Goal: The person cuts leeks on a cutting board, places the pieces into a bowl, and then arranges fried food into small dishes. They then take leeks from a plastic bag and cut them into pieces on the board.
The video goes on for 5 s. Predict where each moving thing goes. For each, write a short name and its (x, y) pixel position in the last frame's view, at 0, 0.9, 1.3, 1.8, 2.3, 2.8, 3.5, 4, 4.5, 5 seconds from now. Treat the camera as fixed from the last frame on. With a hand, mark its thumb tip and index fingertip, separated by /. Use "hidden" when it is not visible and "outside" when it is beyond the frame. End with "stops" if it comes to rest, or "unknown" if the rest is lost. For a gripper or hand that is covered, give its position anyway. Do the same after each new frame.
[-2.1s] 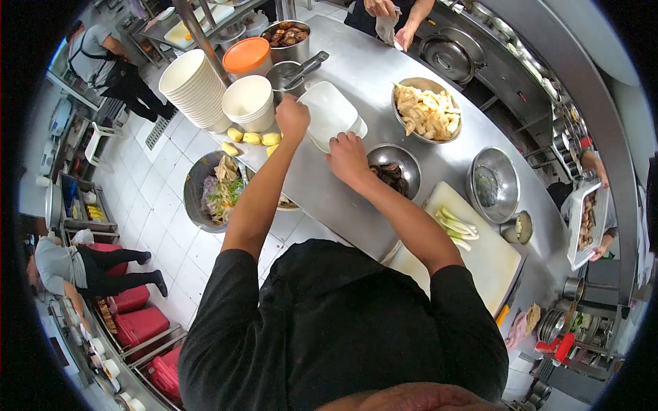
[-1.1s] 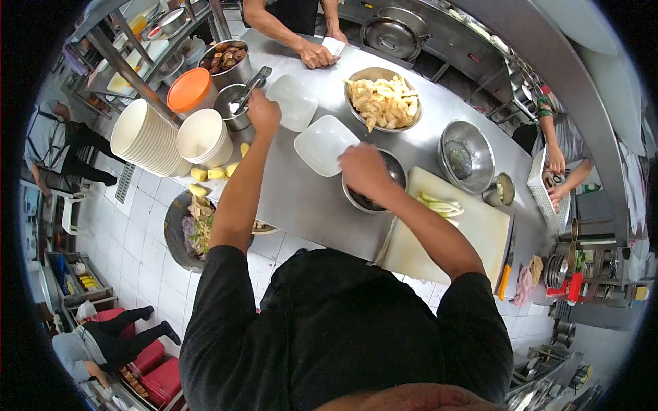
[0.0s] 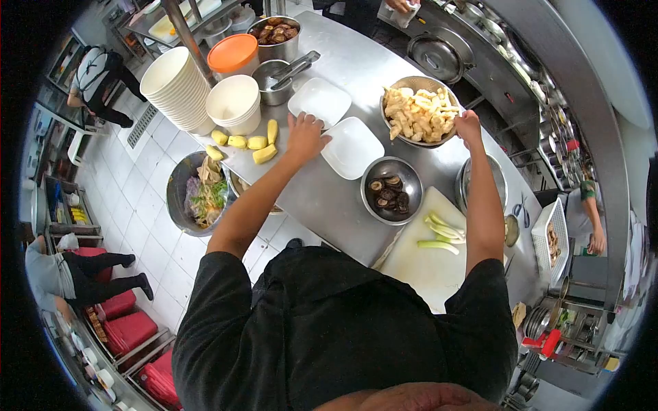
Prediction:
steel colander: (421, 111) (358, 94) (362, 83) (358, 74) (331, 64) (430, 94) (417, 116) stops
pile of fried food: (419, 113) (348, 105) (338, 117) (328, 128) (329, 132) (329, 132) (329, 132) (330, 129) (341, 148) (341, 148)
left hand: (327, 138)/(319, 127) (328, 118)/(298, 108) (329, 123)/(300, 108) (329, 127)/(299, 112) (318, 126)/(295, 114) (312, 124)/(298, 114) (305, 116)/(305, 104) (323, 126)/(310, 129) (315, 122)/(304, 118) (312, 121)/(312, 108)
right hand: (456, 119)/(459, 120) (388, 81)/(394, 71) (388, 69)/(392, 59) (392, 63)/(397, 52) (364, 68)/(366, 61) (461, 116)/(464, 120) (342, 110)/(353, 104) (352, 102)/(354, 103) (349, 101)/(348, 96) (357, 87)/(355, 83)

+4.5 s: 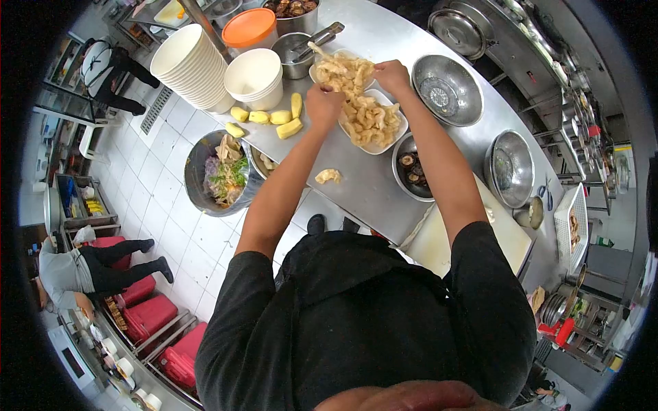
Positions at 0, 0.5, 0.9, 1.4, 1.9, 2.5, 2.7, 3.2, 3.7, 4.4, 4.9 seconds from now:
piece of fried food: (328, 176) (328, 176) (328, 176) (328, 176) (328, 176) (328, 176) (328, 176) (332, 174) (344, 131) hidden hidden
piece of fried food: hidden hidden hidden hidden hidden hidden hidden (352, 145) (346, 156) (392, 159) hidden
left hand: (342, 95)/(330, 91) (339, 94)/(338, 80) (334, 96)/(339, 85) (327, 94)/(325, 84) (347, 85)/(341, 81) (355, 97)/(352, 93) (339, 115)/(334, 107) (332, 183)/(330, 171) (337, 129)/(331, 125) (347, 105)/(347, 102) (342, 126)/(345, 123)
right hand: (376, 74)/(374, 68) (385, 59)/(382, 55) (374, 48)/(373, 46) (384, 75)/(382, 70) (374, 100)/(375, 94) (393, 93)/(395, 101) (386, 96)/(393, 103) (382, 88)/(385, 89) (347, 170)/(356, 163) (388, 167)/(395, 160) (402, 136)/(403, 133)

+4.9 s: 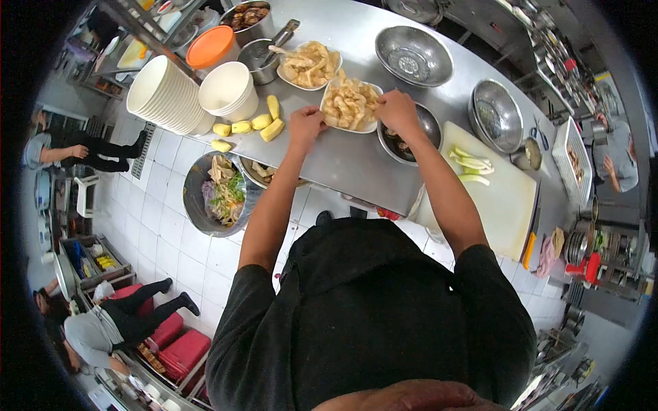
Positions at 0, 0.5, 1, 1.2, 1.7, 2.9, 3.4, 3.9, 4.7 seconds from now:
white square dish: (351, 105) (343, 120) stops
pile of fried food: (350, 103) (342, 119) stops
left hand: (321, 114)/(324, 110) (300, 122)/(296, 118) (275, 53)/(276, 50) (272, 54)/(273, 51) (282, 43)/(281, 40) (296, 58)/(298, 47) (286, 105)/(286, 99) (314, 107)/(322, 90) (306, 111)/(310, 85)
right hand: (381, 108)/(381, 105) (372, 82)/(377, 86) (382, 104)/(385, 101) (395, 106)/(397, 105) (381, 99)/(384, 97) (319, 52)/(323, 51) (398, 73)/(398, 80) (407, 162)/(408, 153) (551, 197)/(550, 185)

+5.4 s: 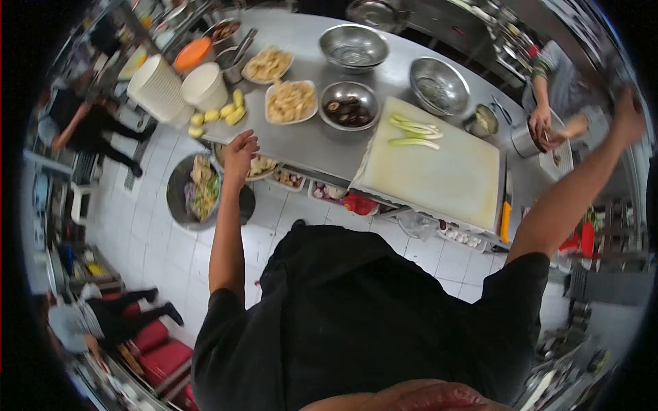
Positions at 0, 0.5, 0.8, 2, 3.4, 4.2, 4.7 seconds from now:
seasoning shaker: (620, 87) (304, 76) (277, 101) (260, 98) (294, 77) hidden hidden
left hand: (253, 141)/(253, 131) (209, 201)/(208, 193) (191, 224)/(191, 218) (199, 227)/(198, 220) (198, 200)/(203, 206) (232, 112)/(238, 119) (249, 82)/(251, 87)
right hand: (622, 82)/(634, 104) (308, 79)/(331, 54) (281, 106)/(294, 90) (267, 103)/(281, 91) (308, 78)/(314, 71) (615, 83)/(630, 107) (325, 113)/(324, 120)

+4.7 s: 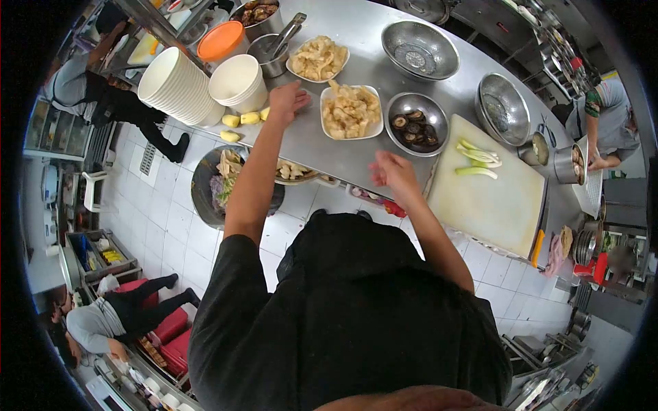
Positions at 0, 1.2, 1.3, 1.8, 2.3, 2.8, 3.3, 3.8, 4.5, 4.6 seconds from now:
white square dish: (318, 60) (317, 70) (316, 71) (288, 120) (228, 285) (195, 381) outside outside outside outside
white square dish: (352, 112) (355, 168) (357, 174) (370, 211) (343, 261) (210, 345) outside outside outside outside
pile of fried food: (351, 111) (355, 165) (357, 170) (370, 204) (347, 252) (212, 331) (189, 405) outside stops
left hand: (298, 81)/(298, 85) (302, 83)/(307, 82) (300, 85)/(305, 84) (268, 143)/(276, 137) (227, 300)/(229, 290) (205, 389)/(205, 384) outside outside outside outside
right hand: (401, 141)/(396, 145) (374, 186)/(368, 187) (376, 193)/(371, 192) (393, 228)/(388, 220) (376, 266)/(370, 255) (232, 332)/(227, 325) (185, 395)/(186, 394) outside outside outside

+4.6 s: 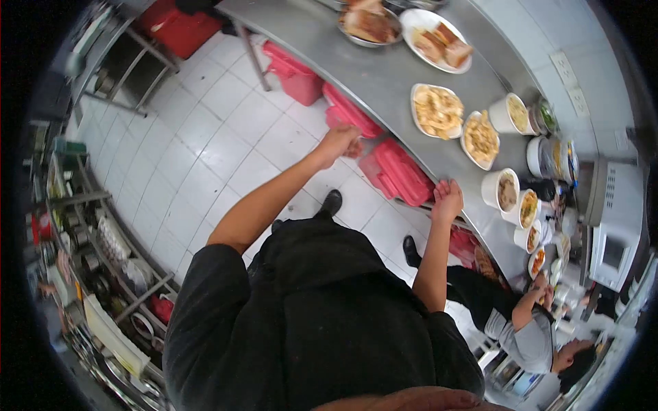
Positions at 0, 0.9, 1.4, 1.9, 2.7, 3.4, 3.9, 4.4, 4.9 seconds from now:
bunch of leek stalks: (136, 377) (136, 377) (136, 377) (136, 377) (136, 377) (130, 372) (112, 355) stops
orange-handled knife: (84, 300) (84, 300) (84, 300) (84, 300) (84, 300) (87, 306) (92, 301) (99, 313) (106, 315)
left hand: (359, 128)/(362, 134) (188, 269)/(192, 273) (182, 303)/(185, 301) (214, 354)/(216, 354) (170, 399)/(175, 403) (129, 366)/(128, 375) (110, 350)/(110, 356) (116, 357)/(116, 357) (114, 359)/(114, 358)
right hand: (455, 181)/(451, 178) (465, 159)/(463, 152) (403, 144)/(407, 149) (161, 209)/(166, 208) (99, 324)/(98, 327) (82, 311)/(81, 313) (82, 307)/(80, 310) (83, 320)/(82, 318) (93, 329)/(92, 324)

